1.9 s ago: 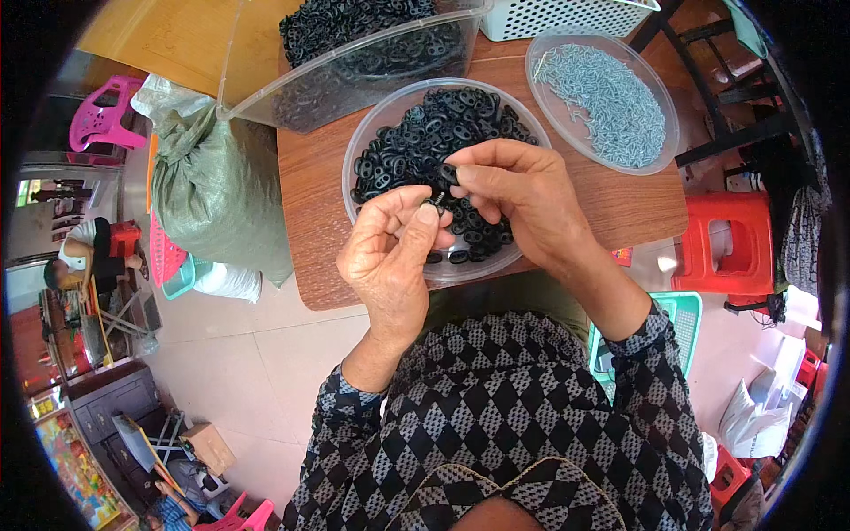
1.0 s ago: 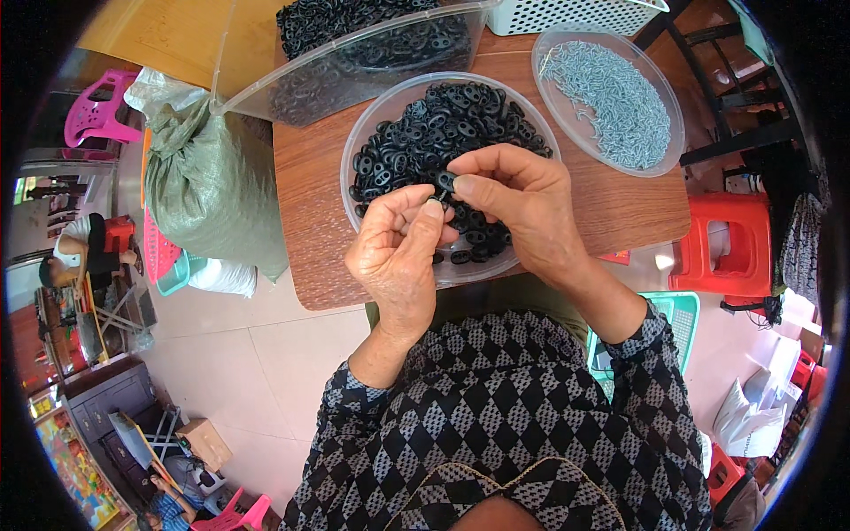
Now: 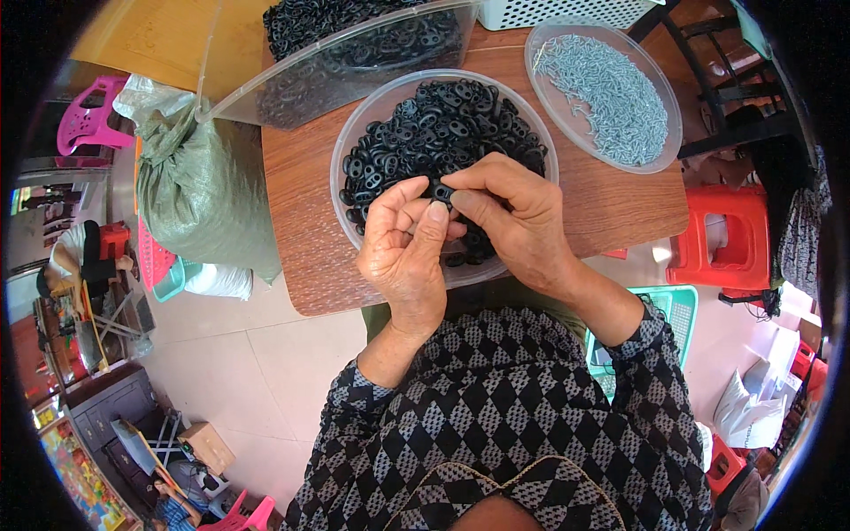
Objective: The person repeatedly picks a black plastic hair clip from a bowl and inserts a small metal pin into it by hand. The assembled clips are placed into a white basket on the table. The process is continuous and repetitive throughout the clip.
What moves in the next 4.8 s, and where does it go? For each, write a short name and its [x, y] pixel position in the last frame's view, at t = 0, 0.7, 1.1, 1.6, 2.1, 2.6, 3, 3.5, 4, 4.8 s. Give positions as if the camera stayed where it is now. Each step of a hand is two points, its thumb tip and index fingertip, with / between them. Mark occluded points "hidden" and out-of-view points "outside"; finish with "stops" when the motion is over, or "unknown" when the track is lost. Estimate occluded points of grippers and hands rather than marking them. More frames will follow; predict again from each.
black plastic hair clip half: [444, 207] [450, 204] [455, 203] [453, 202] [453, 202] [454, 205] [460, 204] [460, 222] [458, 222] [460, 206]
black plastic hair clip half: [441, 192] [447, 189] [454, 190] [453, 188] [450, 190] [452, 191] [458, 193] [461, 209] [457, 213] [460, 197]
left hand: [441, 203]/[421, 178] [440, 193]/[437, 165] [443, 207]/[442, 172] [441, 200]/[437, 165] [439, 197]/[436, 162] [440, 192]/[438, 159] [447, 205]/[445, 166] [455, 235]/[448, 187] [444, 230]/[442, 193] [445, 218]/[442, 176]
right hand: [461, 198]/[455, 184] [464, 222]/[463, 184] [471, 215]/[471, 183] [463, 217]/[467, 181] [459, 218]/[464, 177] [461, 219]/[468, 182] [462, 219]/[473, 181] [457, 241]/[471, 197] [454, 238]/[468, 199] [460, 222]/[476, 188]

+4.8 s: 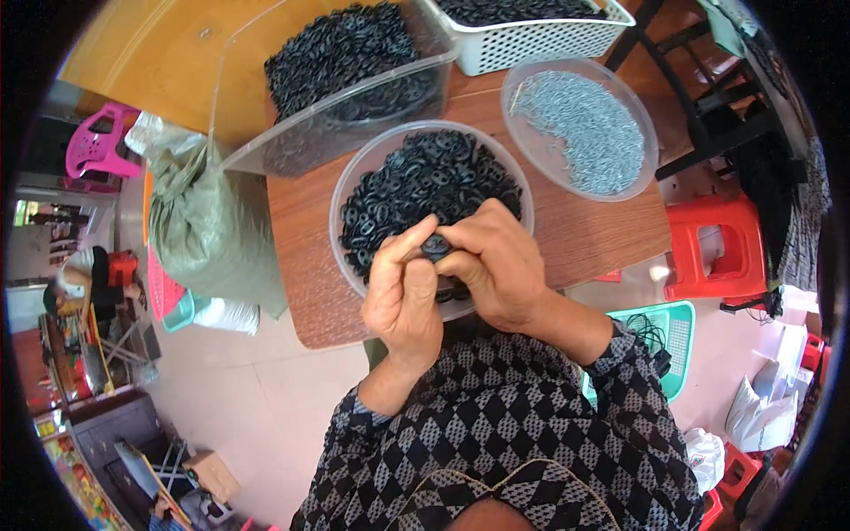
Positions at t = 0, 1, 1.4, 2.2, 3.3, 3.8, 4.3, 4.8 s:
black plastic hair clip half: hidden hidden hidden hidden [438, 271] [437, 265] [437, 241] [421, 243]
left hand: [422, 263]/[421, 226] [421, 241]/[424, 217] [369, 245]/[361, 225] [418, 265]/[429, 243] [437, 272]/[430, 264] [436, 265]/[428, 263] [436, 240]/[429, 236] [428, 247]/[413, 240]
right hand: [436, 266]/[447, 236] [447, 245]/[454, 231] [531, 52]/[534, 51] [574, 107]/[571, 97] [516, 129]/[519, 129] [522, 125]/[525, 126] [482, 235]/[484, 229] [450, 254]/[450, 243]

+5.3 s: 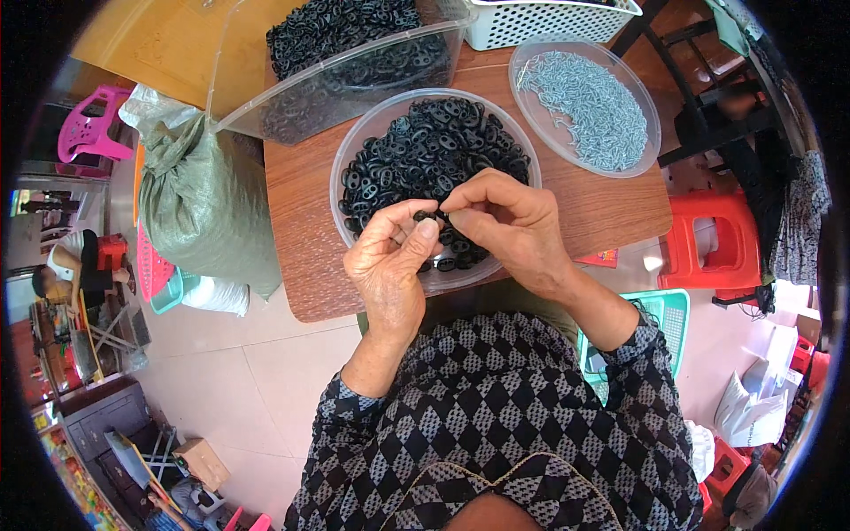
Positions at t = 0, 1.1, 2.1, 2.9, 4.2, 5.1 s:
black plastic hair clip half: [426, 216] [435, 223] [369, 224] [401, 216] [411, 214] [413, 210]
small metal pin: [440, 212] [439, 219] [376, 221] [410, 212] [417, 207] [421, 205]
left hand: [433, 220]/[429, 203] [432, 222]/[434, 215] [366, 222]/[367, 210] [395, 214]/[405, 208] [405, 215]/[406, 196] [414, 215]/[407, 189]
right hand: [459, 218]/[452, 207] [446, 221]/[443, 207] [457, 243]/[445, 234] [435, 192]/[427, 180] [454, 185]/[448, 181] [438, 187]/[436, 189]

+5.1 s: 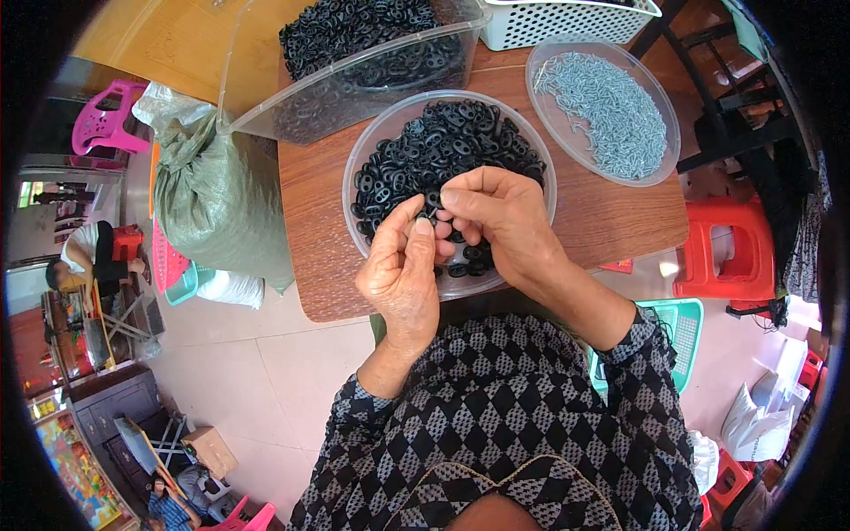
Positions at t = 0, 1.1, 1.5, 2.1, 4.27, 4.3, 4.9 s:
black plastic hair clip half: [425, 218] [432, 226] [438, 227] [436, 228] [437, 244] stops
black plastic hair clip half: [433, 200] [432, 213] [438, 215] [435, 217] [433, 231] stops
left hand: [425, 222]/[419, 195] [426, 224]/[422, 195] [429, 228]/[427, 197] [431, 232]/[424, 201] [427, 243]/[417, 215] [427, 243]/[417, 216] [420, 238]/[412, 212]
right hand: [451, 195]/[449, 196] [447, 236]/[443, 204] [453, 237]/[451, 208] [447, 240]/[448, 208] [451, 234]/[443, 219] [452, 234]/[443, 219] [445, 248]/[442, 217]

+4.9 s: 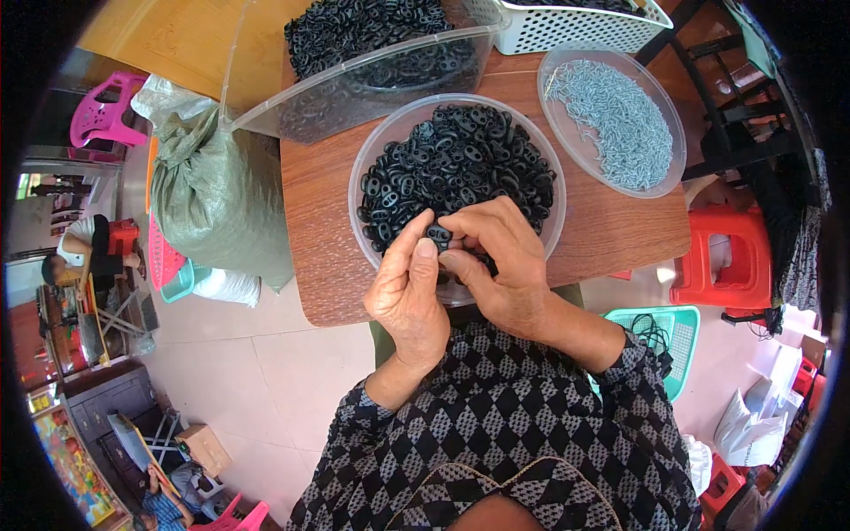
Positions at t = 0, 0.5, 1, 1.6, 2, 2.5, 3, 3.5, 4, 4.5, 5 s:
black plastic hair clip half: [441, 246] [445, 245] [445, 246] [446, 245] [467, 223] hidden hidden hidden hidden hidden hidden
black plastic hair clip half: [438, 234] [444, 234] [442, 237] [445, 239] [466, 218] hidden hidden hidden hidden hidden hidden
left hand: [429, 243]/[421, 216] [440, 248]/[428, 215] [439, 254]/[429, 221] [437, 247]/[430, 224] [454, 225]/[454, 205] [362, 203]/[359, 187] [423, 233]/[431, 220] [438, 237]/[445, 227] [444, 206]/[439, 199] [469, 210]/[463, 192] [463, 232]/[461, 218]
right hand: [454, 254]/[452, 223] [458, 255]/[457, 223] [456, 253]/[456, 223] [454, 255]/[458, 229] [477, 234]/[483, 213] outside [594, 45]/[589, 38] [595, 97]/[590, 90] [535, 181]/[533, 172] [492, 222]/[487, 208] [480, 248]/[488, 240]

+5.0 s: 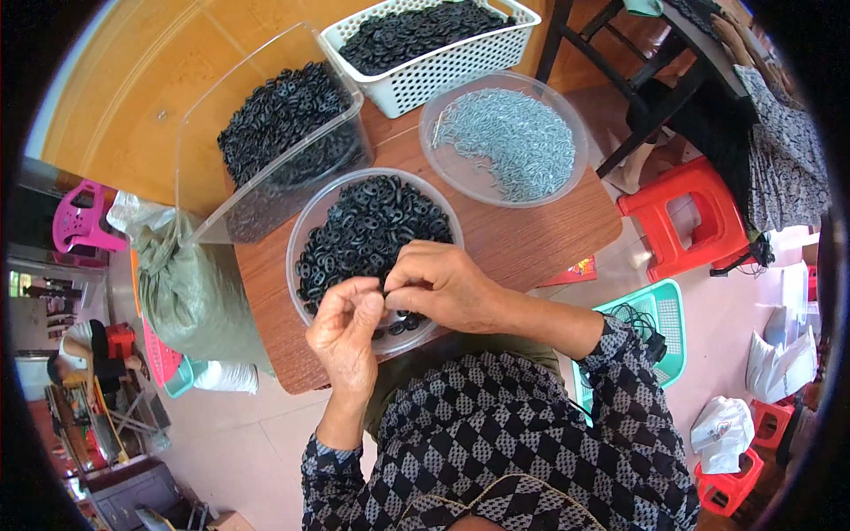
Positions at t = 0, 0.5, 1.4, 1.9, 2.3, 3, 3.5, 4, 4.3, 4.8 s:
black plastic hair clip half: [382, 287] [402, 295] [377, 309] [370, 304] [369, 301] [372, 306] [376, 308] [364, 307] [368, 308] [357, 302]
small metal pin: hidden hidden hidden hidden hidden [380, 303] [378, 305] [369, 299] [371, 302] [358, 294]
left hand: [375, 294]/[373, 282] [408, 299]/[398, 279] [378, 309]/[376, 305] [368, 304]/[370, 301] [367, 302]/[369, 295] [370, 309]/[374, 301] [376, 311]/[373, 306] [366, 311]/[364, 303] [369, 312]/[370, 305] [357, 304]/[359, 298]
right hand: [394, 303]/[400, 295] [427, 263]/[433, 258] [454, 169]/[458, 164] [446, 185]/[450, 183] [394, 297]/[386, 293] [385, 306]/[380, 291] [386, 304]/[381, 295] [379, 303]/[375, 290] [382, 302]/[376, 292] [372, 301]/[370, 294]

